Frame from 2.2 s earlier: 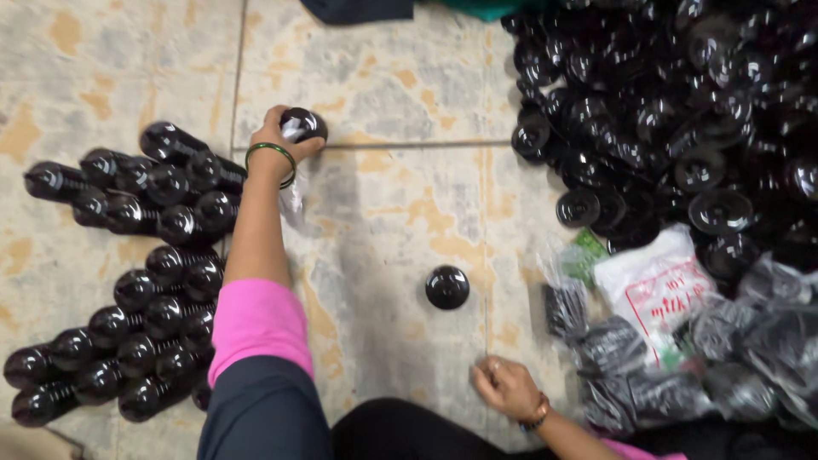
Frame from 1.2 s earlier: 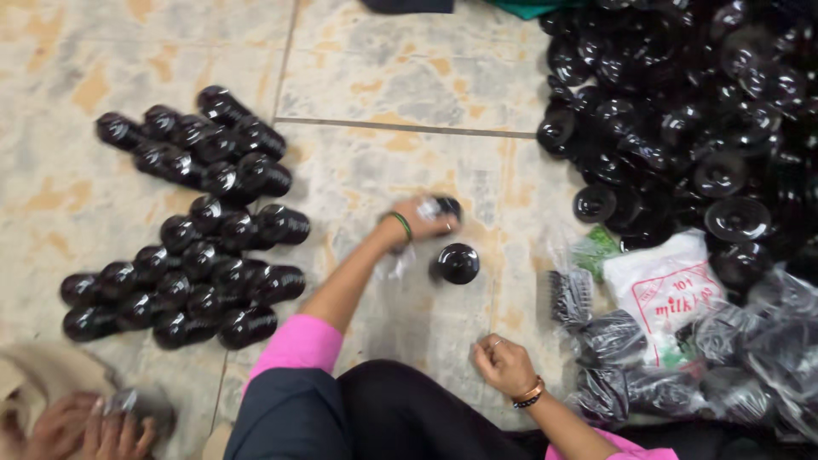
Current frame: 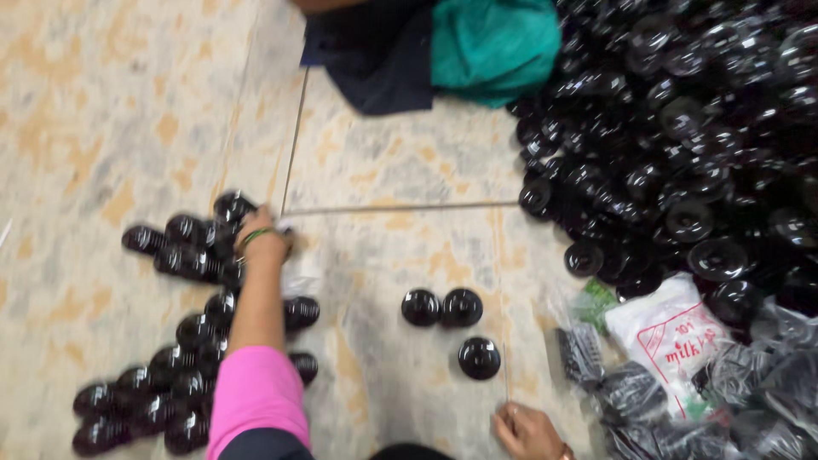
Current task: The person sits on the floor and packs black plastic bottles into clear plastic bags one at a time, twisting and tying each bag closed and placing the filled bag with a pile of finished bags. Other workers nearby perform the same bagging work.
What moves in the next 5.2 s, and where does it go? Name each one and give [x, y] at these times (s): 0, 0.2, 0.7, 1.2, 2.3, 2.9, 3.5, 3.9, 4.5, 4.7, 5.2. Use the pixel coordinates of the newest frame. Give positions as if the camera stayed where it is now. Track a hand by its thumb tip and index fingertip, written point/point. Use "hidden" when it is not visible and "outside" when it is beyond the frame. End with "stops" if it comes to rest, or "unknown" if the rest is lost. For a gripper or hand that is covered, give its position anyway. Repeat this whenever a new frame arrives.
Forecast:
black ribbed plastic bottle: [479, 358] [479, 358] [479, 358] [479, 358] [479, 358] [479, 358] [508, 341] [554, 395] [565, 416] [570, 425] [584, 452]
black ribbed plastic bottle: [421, 307] [421, 307] [421, 307] [419, 309] [468, 338] stops
black ribbed plastic bottle: [272, 239] [275, 234] [408, 281] [473, 310] stops
bagged black bottle: [579, 353] [579, 353] [579, 353] [579, 353] [620, 349] hidden hidden hidden hidden hidden hidden
bunch of clear plastic bags: [298, 272] [222, 275] [390, 282] [366, 333] outside [510, 422] [507, 390] [503, 384] [535, 391] [550, 412] [545, 423]
left hand: [298, 236]/[278, 211] [263, 232]/[264, 210] [391, 302]/[390, 248] [411, 336]/[392, 259] [481, 384]/[501, 376] [529, 345]/[526, 358] [468, 307]/[483, 313] [493, 317]/[498, 323] [538, 335]/[531, 331] [564, 360]/[546, 362] [544, 371]/[535, 381]
right hand: [494, 418]/[501, 421] [491, 412]/[499, 416] [494, 398]/[500, 402] [468, 253]/[457, 251] [552, 303]/[578, 256] outside [496, 335]/[490, 314] [548, 376]/[561, 333] [589, 336]/[579, 315] [574, 362]/[567, 346] [571, 377]/[565, 379]

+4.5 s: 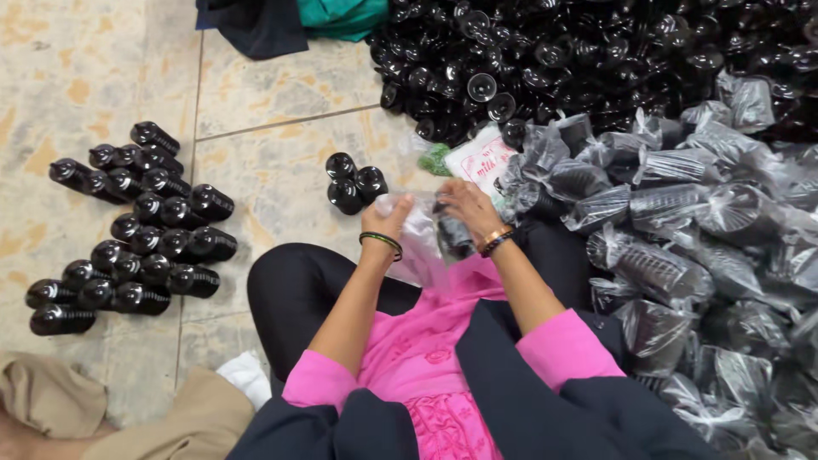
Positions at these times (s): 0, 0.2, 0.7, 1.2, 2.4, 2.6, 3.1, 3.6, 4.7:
black ribbed plastic bottle: [416, 227] [415, 226] [412, 223] [412, 223] [414, 245] [417, 231] [423, 231] [439, 288] [426, 304]
bunch of clear plastic bags: [415, 243] [423, 250] [424, 262] [399, 320] [398, 277] [411, 267] [371, 300] [392, 335] [415, 340]
clear plastic bag: hidden hidden hidden [433, 322] [414, 255] [418, 243] [423, 235] [437, 278] [426, 299]
left hand: [408, 197]/[406, 200] [423, 206]/[416, 215] [416, 222]/[414, 235] [410, 263]/[407, 284] [405, 229]/[399, 227] [408, 205]/[406, 214] [395, 241]/[390, 244] [424, 263]/[423, 268] [422, 283]/[413, 285]
right hand: [441, 189]/[438, 182] [432, 207]/[429, 201] [435, 223]/[434, 228] [441, 252]/[444, 261] [434, 233]/[433, 242] [432, 221]/[426, 222] [465, 239]/[472, 245] [438, 269]/[444, 265] [433, 292]/[432, 289]

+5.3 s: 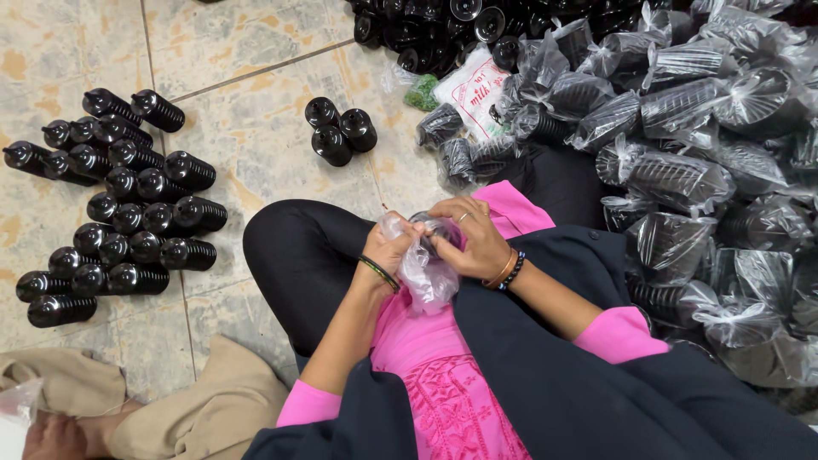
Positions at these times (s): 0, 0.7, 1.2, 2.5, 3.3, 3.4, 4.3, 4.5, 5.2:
black ribbed plastic bottle: [437, 240] [422, 223] [433, 242] [436, 238] [515, 179] [649, 150] hidden hidden hidden
black ribbed plastic bottle: [331, 146] [331, 146] [331, 146] [331, 146] [331, 146] [331, 143] [411, 180] [409, 173] [409, 173]
bunch of clear plastic bags: [426, 275] [414, 271] [421, 283] [429, 279] [389, 257] [353, 214] [385, 206] [396, 210] [404, 246]
clear plastic bag: [436, 240] [422, 225] [432, 242] [435, 238] [515, 179] [649, 150] hidden hidden hidden
left hand: [419, 231]/[410, 231] [415, 215]/[414, 217] [428, 230]/[418, 235] [421, 230]/[417, 231] [403, 197]/[388, 189] [363, 160]/[341, 143] [410, 200]/[396, 175] [391, 156]/[394, 158] [392, 188]/[396, 201]
right hand: [434, 240]/[432, 217] [434, 248]/[435, 241] [436, 239]/[431, 227] [437, 238]/[434, 225] [562, 165]/[549, 165] [706, 152]/[696, 142] unknown

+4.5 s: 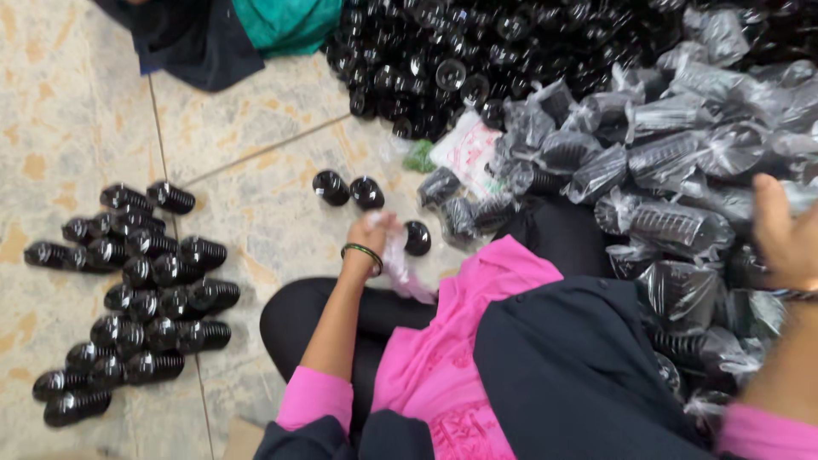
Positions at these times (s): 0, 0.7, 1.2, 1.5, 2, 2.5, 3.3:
black ribbed plastic bottle: [415, 238] [415, 238] [415, 238] [415, 238] [410, 242] [410, 240] [437, 278]
bunch of clear plastic bags: [401, 266] [414, 305] [391, 391] [384, 325] [394, 274] [413, 278] [414, 333]
clear plastic bag: hidden hidden [429, 365] [419, 289] [407, 247] [409, 243] [431, 269]
left hand: [392, 216]/[395, 216] [397, 250]/[401, 261] [403, 330]/[386, 357] [394, 260]/[391, 251] [394, 245]/[390, 247] [385, 204]/[394, 210] [419, 259]/[419, 263]
right hand: [724, 185]/[751, 161] [428, 240]/[424, 245] [466, 318]/[461, 322] [432, 259]/[440, 264] [425, 220]/[429, 228] [412, 211]/[414, 216] [434, 264]/[434, 257]

